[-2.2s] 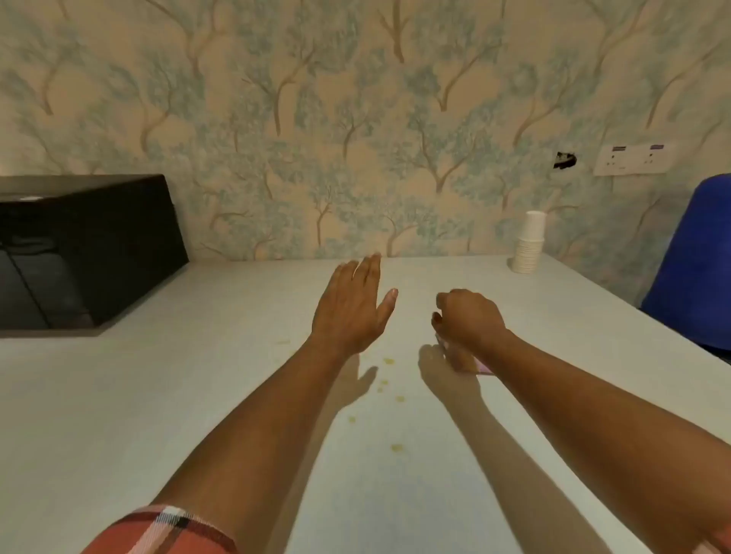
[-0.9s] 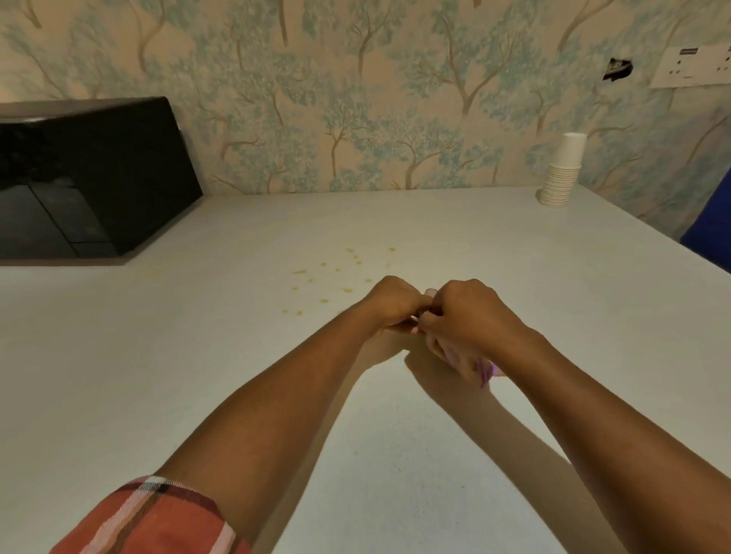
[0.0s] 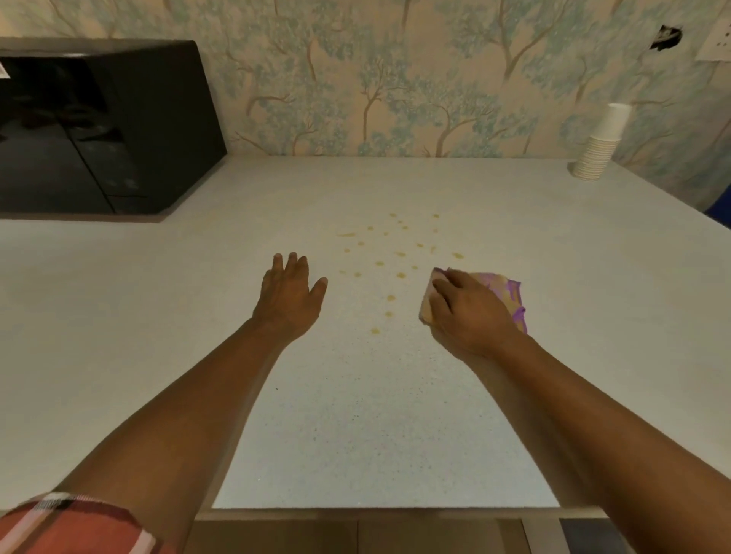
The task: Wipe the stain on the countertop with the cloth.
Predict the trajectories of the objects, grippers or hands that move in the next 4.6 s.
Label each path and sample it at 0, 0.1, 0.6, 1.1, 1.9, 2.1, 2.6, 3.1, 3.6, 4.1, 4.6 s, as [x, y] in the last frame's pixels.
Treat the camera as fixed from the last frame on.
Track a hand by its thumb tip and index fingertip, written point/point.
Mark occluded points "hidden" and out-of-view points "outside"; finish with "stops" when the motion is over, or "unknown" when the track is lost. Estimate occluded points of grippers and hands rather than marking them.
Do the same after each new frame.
purple and yellow cloth: [480, 299] [491, 306] [476, 251] [497, 248] [463, 222] [450, 211] [410, 215] [385, 227] [363, 239] [393, 243] [412, 275]
left hand: [321, 279]/[300, 259] [319, 277]/[299, 258] [315, 272]/[293, 251] [314, 273]/[290, 253] [304, 273]/[281, 254] [313, 275]/[292, 253] stops
right hand: [442, 296]/[442, 292] [455, 309]/[452, 296] [442, 250]/[442, 245] [471, 254]/[467, 244] [438, 226]/[433, 219] [421, 212]/[418, 210] [381, 223]/[373, 222] [360, 237]/[349, 230] [336, 251]/[325, 242] [363, 248]/[358, 238] [379, 274]/[375, 262]

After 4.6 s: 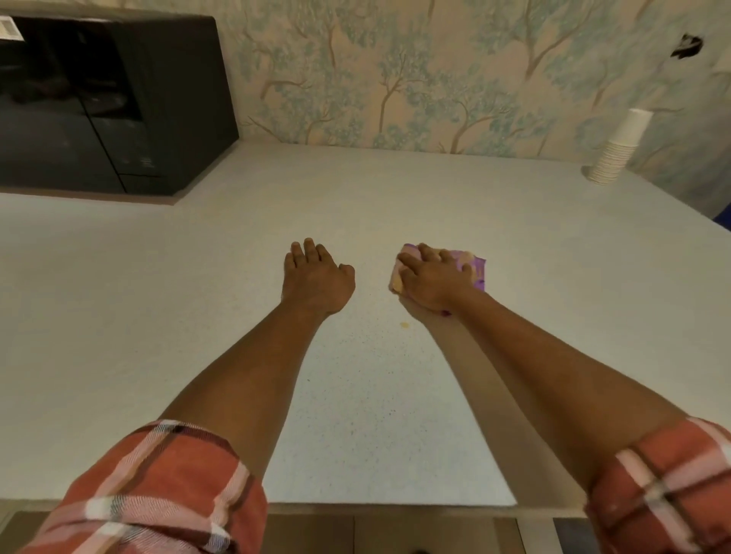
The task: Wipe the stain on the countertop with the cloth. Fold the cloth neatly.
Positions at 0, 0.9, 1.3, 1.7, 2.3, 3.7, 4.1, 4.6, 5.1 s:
purple and yellow cloth: [442, 271] [435, 306] [544, 321] [498, 248] [504, 231] [445, 345] [448, 348] [454, 345] [520, 300]
left hand: [340, 267]/[314, 247] [363, 259]/[342, 244] [365, 264]/[343, 249] [368, 265]/[345, 243] [368, 265]/[345, 242] [405, 262]/[396, 239] [467, 322]/[450, 286] [464, 315]/[450, 301] [528, 281]/[514, 279]
right hand: [406, 269]/[400, 256] [392, 305]/[389, 285] [499, 319]/[493, 298] [456, 245]/[455, 237] [468, 230]/[461, 225] [506, 286]/[490, 272] [543, 311]/[528, 297] [530, 329]/[517, 320] [556, 310]/[535, 324]

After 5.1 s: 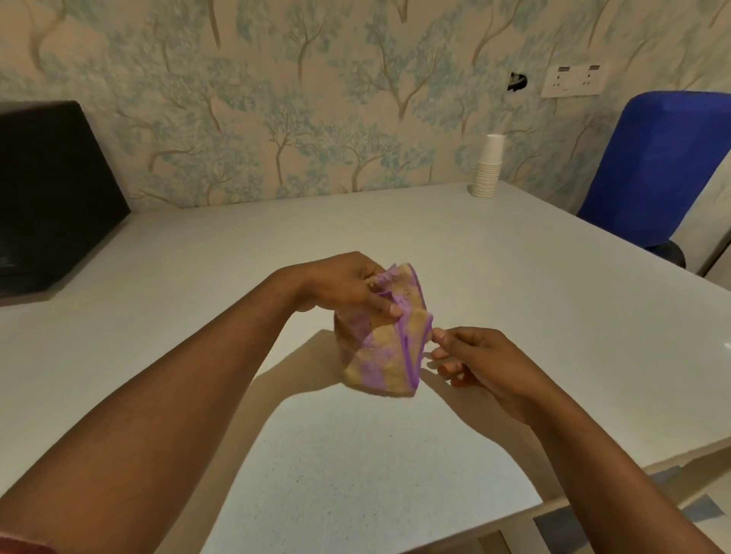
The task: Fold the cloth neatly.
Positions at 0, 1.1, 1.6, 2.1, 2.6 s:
purple and yellow cloth: [384, 335] [457, 238] [458, 235] [443, 241] [432, 238]
left hand: [402, 310]/[394, 309] [429, 230]/[420, 216] [443, 244]/[433, 216] [410, 233]/[417, 246] [405, 237]/[416, 242]
right hand: [436, 330]/[426, 345] [472, 228]/[474, 236] [473, 224]/[464, 224] [451, 223]/[451, 223] [428, 222]/[433, 236]

